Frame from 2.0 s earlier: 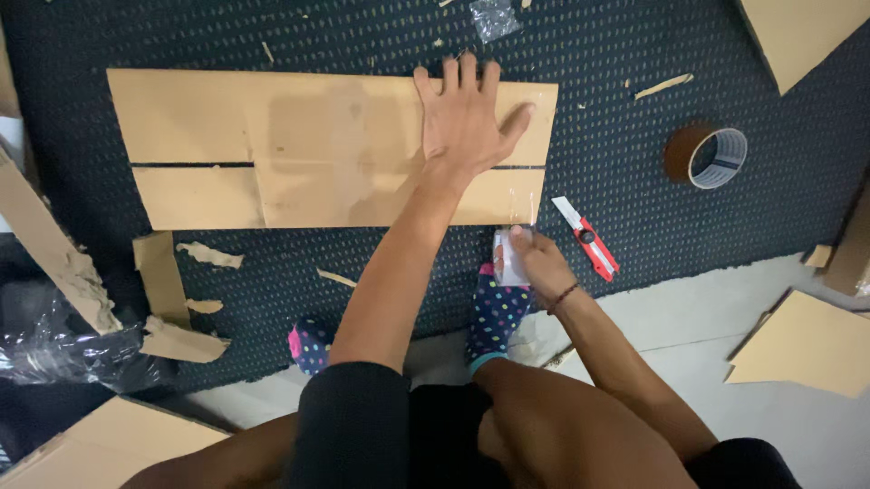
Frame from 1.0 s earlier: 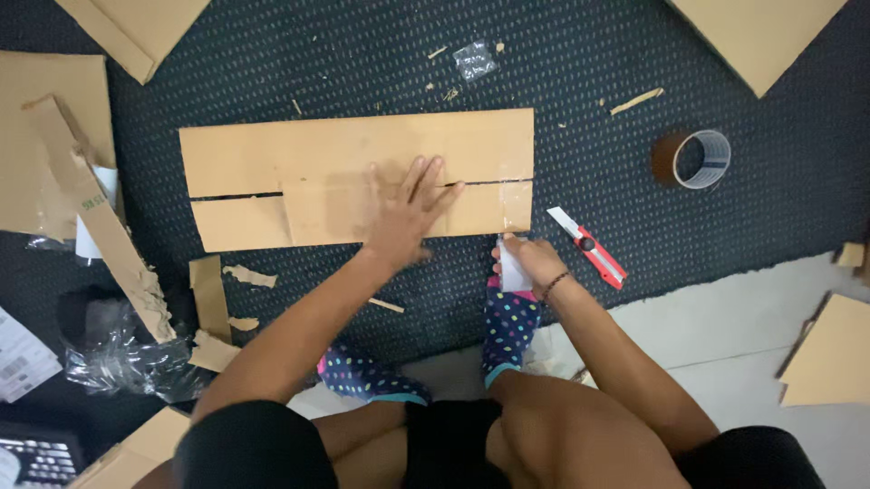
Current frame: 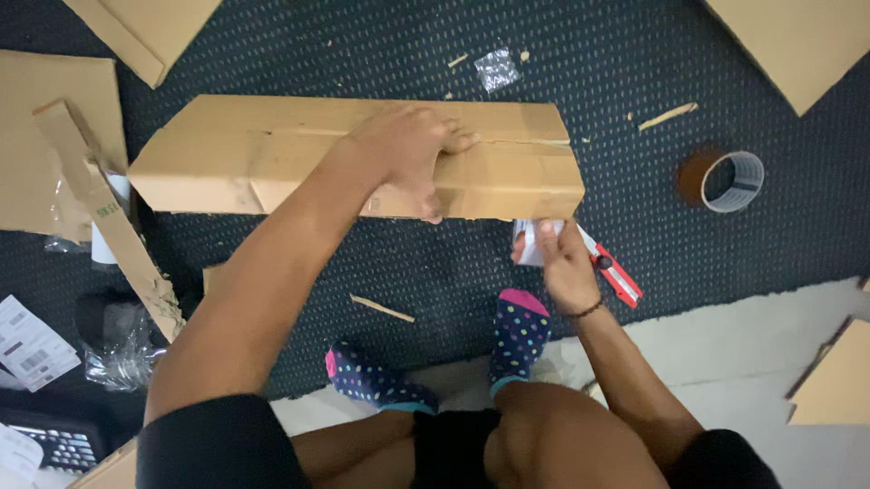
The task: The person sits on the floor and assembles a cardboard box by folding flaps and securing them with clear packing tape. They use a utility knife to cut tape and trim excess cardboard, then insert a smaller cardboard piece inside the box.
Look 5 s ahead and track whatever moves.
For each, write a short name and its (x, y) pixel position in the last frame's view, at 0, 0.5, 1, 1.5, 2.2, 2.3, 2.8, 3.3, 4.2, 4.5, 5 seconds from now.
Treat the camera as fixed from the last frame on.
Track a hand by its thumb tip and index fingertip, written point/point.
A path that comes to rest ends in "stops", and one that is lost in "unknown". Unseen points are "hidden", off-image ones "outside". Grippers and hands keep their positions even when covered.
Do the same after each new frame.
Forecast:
long cardboard box sleeve: (360, 158) (387, 252) (385, 213) (390, 234) (392, 238) (392, 237) (386, 210) (393, 208) stops
clear packing tape roll: (536, 242) (585, 298) (557, 159) (542, 149) (569, 279) (572, 274) (576, 249) (574, 243) (581, 261) (572, 265) (559, 279)
red utility knife: (609, 269) (609, 269) (609, 269) (609, 269) (609, 269) (609, 269) (609, 269) (609, 269) (609, 269) (668, 254) (579, 245)
left hand: (430, 221)/(473, 137) (461, 255)/(496, 226) (486, 146)/(450, 141) (494, 144)/(475, 139) (501, 138)/(486, 144) (501, 134)/(486, 140) (550, 162)/(559, 109) (580, 242)/(550, 237) (577, 223)/(585, 220) (561, 228)/(573, 232) (552, 258)/(557, 251)
right hand: (546, 222)/(533, 220) (599, 281)/(577, 278) (564, 120)/(545, 145) (542, 110)/(525, 137) (583, 260)/(565, 271) (575, 253)/(559, 264) (570, 215)/(561, 236) (575, 217)/(571, 228) (592, 227)/(613, 194) (661, 262)/(677, 240) (593, 248)/(586, 231)

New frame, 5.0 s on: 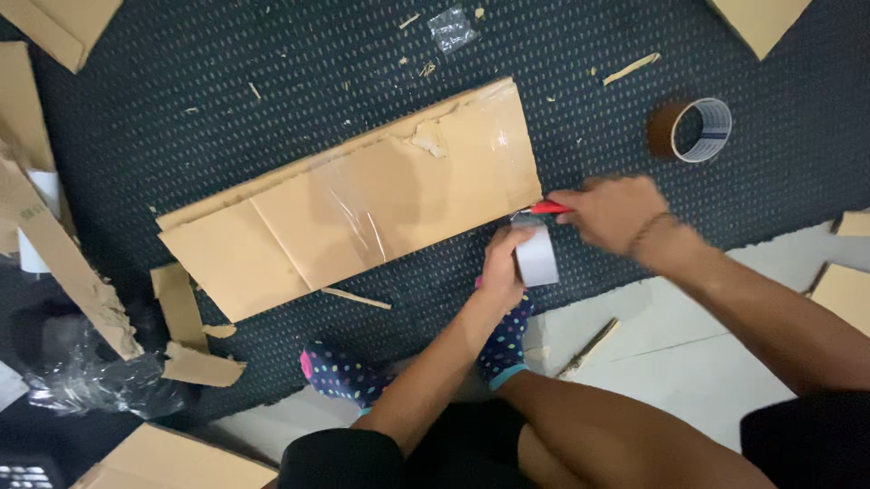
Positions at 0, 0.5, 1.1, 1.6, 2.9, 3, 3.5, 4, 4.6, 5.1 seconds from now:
long cardboard box sleeve: (360, 201) (364, 203) (358, 248) (358, 254) (506, 112) stops
clear packing tape roll: (536, 255) (440, 330) (64, 371) (12, 378) (318, 206) (339, 220) (419, 229) (431, 208) (417, 231) (399, 243)
red utility knife: (549, 208) (641, 190) stops
left hand: (527, 235)/(532, 227) (466, 312)/(465, 315) (18, 340)/(49, 330) (1, 361)/(18, 344) (335, 203)/(312, 193) (337, 209)/(328, 194) (445, 244)/(418, 188) (452, 231)/(454, 193) (436, 248)/(438, 213) (411, 264)/(413, 233)
right hand: (565, 217)/(557, 201) (505, 172)/(534, 124) (484, 251)/(465, 200) (480, 232)/(443, 175) (552, 59)/(579, 18) (468, 149)/(465, 105) (423, 189)/(422, 175) (393, 72)/(401, 65) (373, 108)/(385, 100) (347, 154)/(350, 143)

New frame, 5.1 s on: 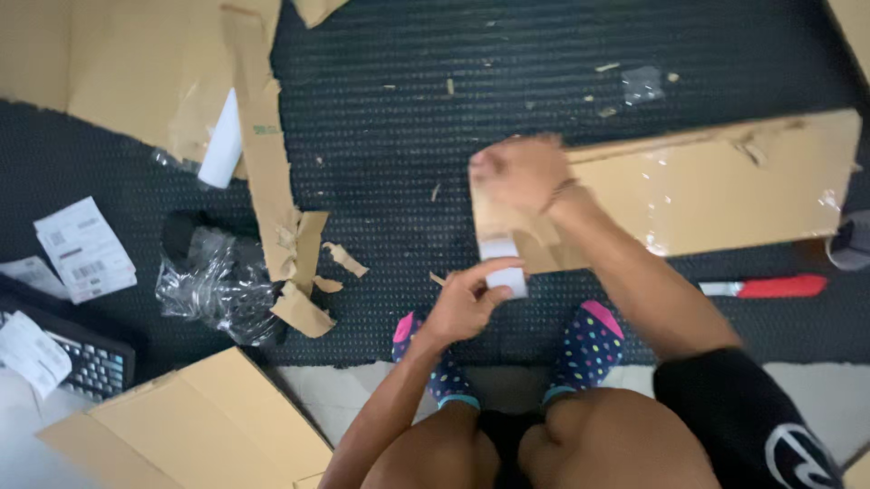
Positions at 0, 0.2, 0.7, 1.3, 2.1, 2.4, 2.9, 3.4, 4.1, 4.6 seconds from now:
long cardboard box sleeve: (663, 194) (667, 201) (670, 203) (670, 203) (659, 187) (659, 195) (671, 198) (666, 195) (683, 186) (708, 188)
clear packing tape roll: (503, 268) (493, 272) (492, 249) (502, 201) (499, 225) (495, 241) (485, 227) (519, 275) (523, 267) (525, 270)
left hand: (508, 290)/(520, 262) (492, 290)/(494, 250) (469, 249)/(470, 231) (459, 147)/(453, 136) (469, 149)/(475, 152) (466, 156)/(473, 162) (458, 142)/(466, 142) (482, 144)/(488, 151) (501, 134)/(507, 141) (495, 131)/(500, 134)
right hand: (478, 173)/(479, 163) (450, 168)/(462, 168) (569, 339)/(562, 306) (495, 204)/(504, 198) (496, 228)/(482, 222) (497, 246)/(480, 225) (484, 228)/(473, 217) (527, 252)/(509, 258) (529, 243)/(513, 255) (531, 253)/(514, 253)

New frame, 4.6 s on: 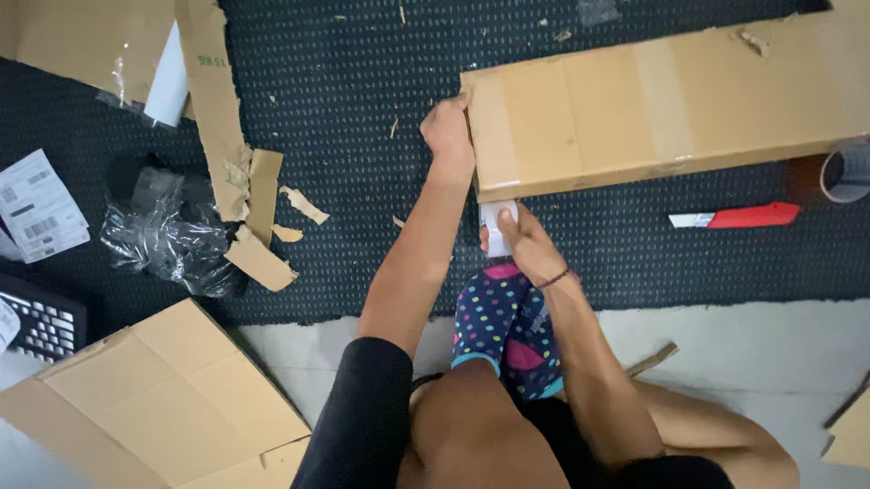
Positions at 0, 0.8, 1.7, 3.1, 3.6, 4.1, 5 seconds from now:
long cardboard box sleeve: (666, 106) (702, 123) (567, 48) (549, 73) (551, 81) (554, 91) (552, 90)
clear packing tape roll: (499, 228) (585, 269) (422, 100) (490, 227) (482, 228) (479, 228) (496, 222)
left hand: (463, 87)/(469, 91) (492, 191)/(508, 142) (453, 165)/(420, 146) (431, 148)/(448, 158) (445, 149)/(443, 153) (446, 133)/(437, 144) (445, 128)/(451, 151)
right hand: (503, 209)/(488, 213) (602, 249)/(576, 255) (413, 60)/(407, 89) (488, 213)/(485, 221) (474, 204)/(471, 211) (474, 209)/(472, 219) (501, 205)/(489, 199)

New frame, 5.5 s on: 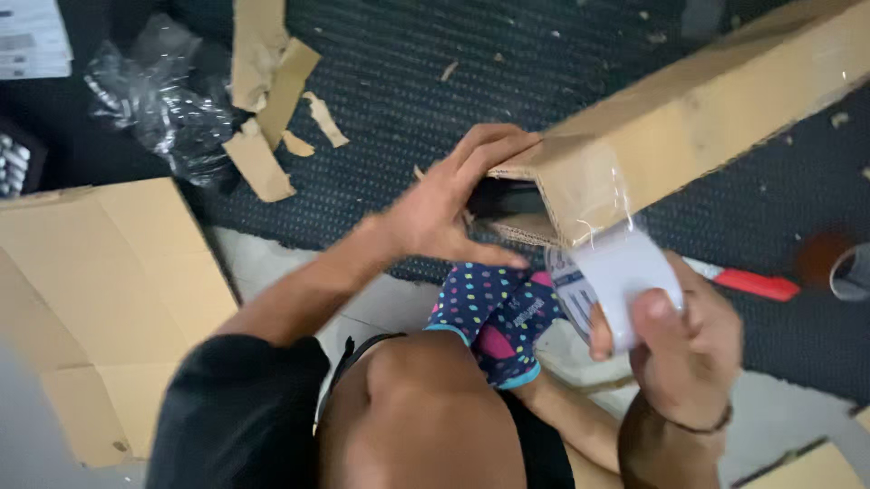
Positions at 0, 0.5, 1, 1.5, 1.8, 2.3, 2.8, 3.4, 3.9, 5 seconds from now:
long cardboard box sleeve: (687, 115) (598, 52) (581, 67) (592, 86) (586, 99) (574, 70) (559, 35) (585, 13) (631, 33) (631, 33)
clear packing tape roll: (614, 289) (393, 40) (418, 112) (470, 190) (477, 195) (476, 184) (494, 166) (538, 192) (523, 193) (511, 258)
red utility knife: (745, 281) (745, 281) (745, 281) (745, 281) (745, 281) (745, 281) hidden hidden (755, 302) (620, 172)
left hand: (518, 267)/(525, 135) (425, 88)/(409, 64) (417, 74)/(417, 61) (429, 71)/(444, 64) (424, 77)/(450, 85) unknown
right hand: (653, 284)/(605, 261) outside/(431, 23) (446, 106)/(442, 122) (483, 175)/(475, 192) (485, 177)/(477, 186) (488, 161)/(479, 177) (484, 142)/(476, 111) (509, 135)/(509, 91) (743, 308)/(758, 278) (610, 178)/(606, 159)

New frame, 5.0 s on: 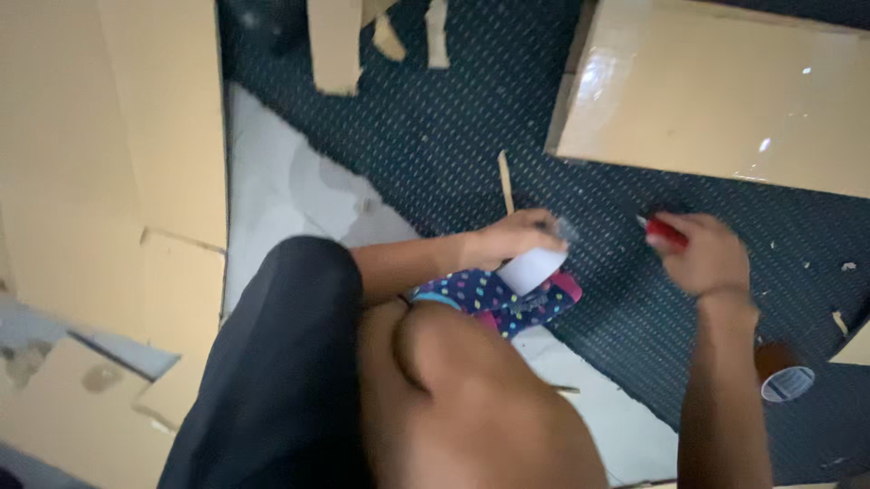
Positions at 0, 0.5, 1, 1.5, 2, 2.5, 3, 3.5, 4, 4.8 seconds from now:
long cardboard box sleeve: (720, 92) (720, 92) (727, 132) (757, 163) (709, 248) outside outside (796, 433) (647, 204) (540, 33)
clear packing tape roll: (533, 265) (543, 116) outside stops
red utility knife: (663, 231) (659, 279) stops
left hand: (565, 244)/(559, 236) (514, 127)/(543, 85) (681, 17)/outside (645, 123)/(649, 78) (589, 268)/(677, 187) (631, 444)/outside (578, 413)/(732, 377) (612, 341)/(714, 274) (530, 204)/(551, 178) (465, 140)/(494, 105)
right hand: (647, 229)/(650, 210) (582, 188)/(583, 170) (662, 191)/(670, 189) (672, 216)/(712, 206) (597, 263)/(631, 253) (686, 482)/outside outside (690, 410)/outside (613, 314)/(704, 275) (547, 276)/(642, 251)

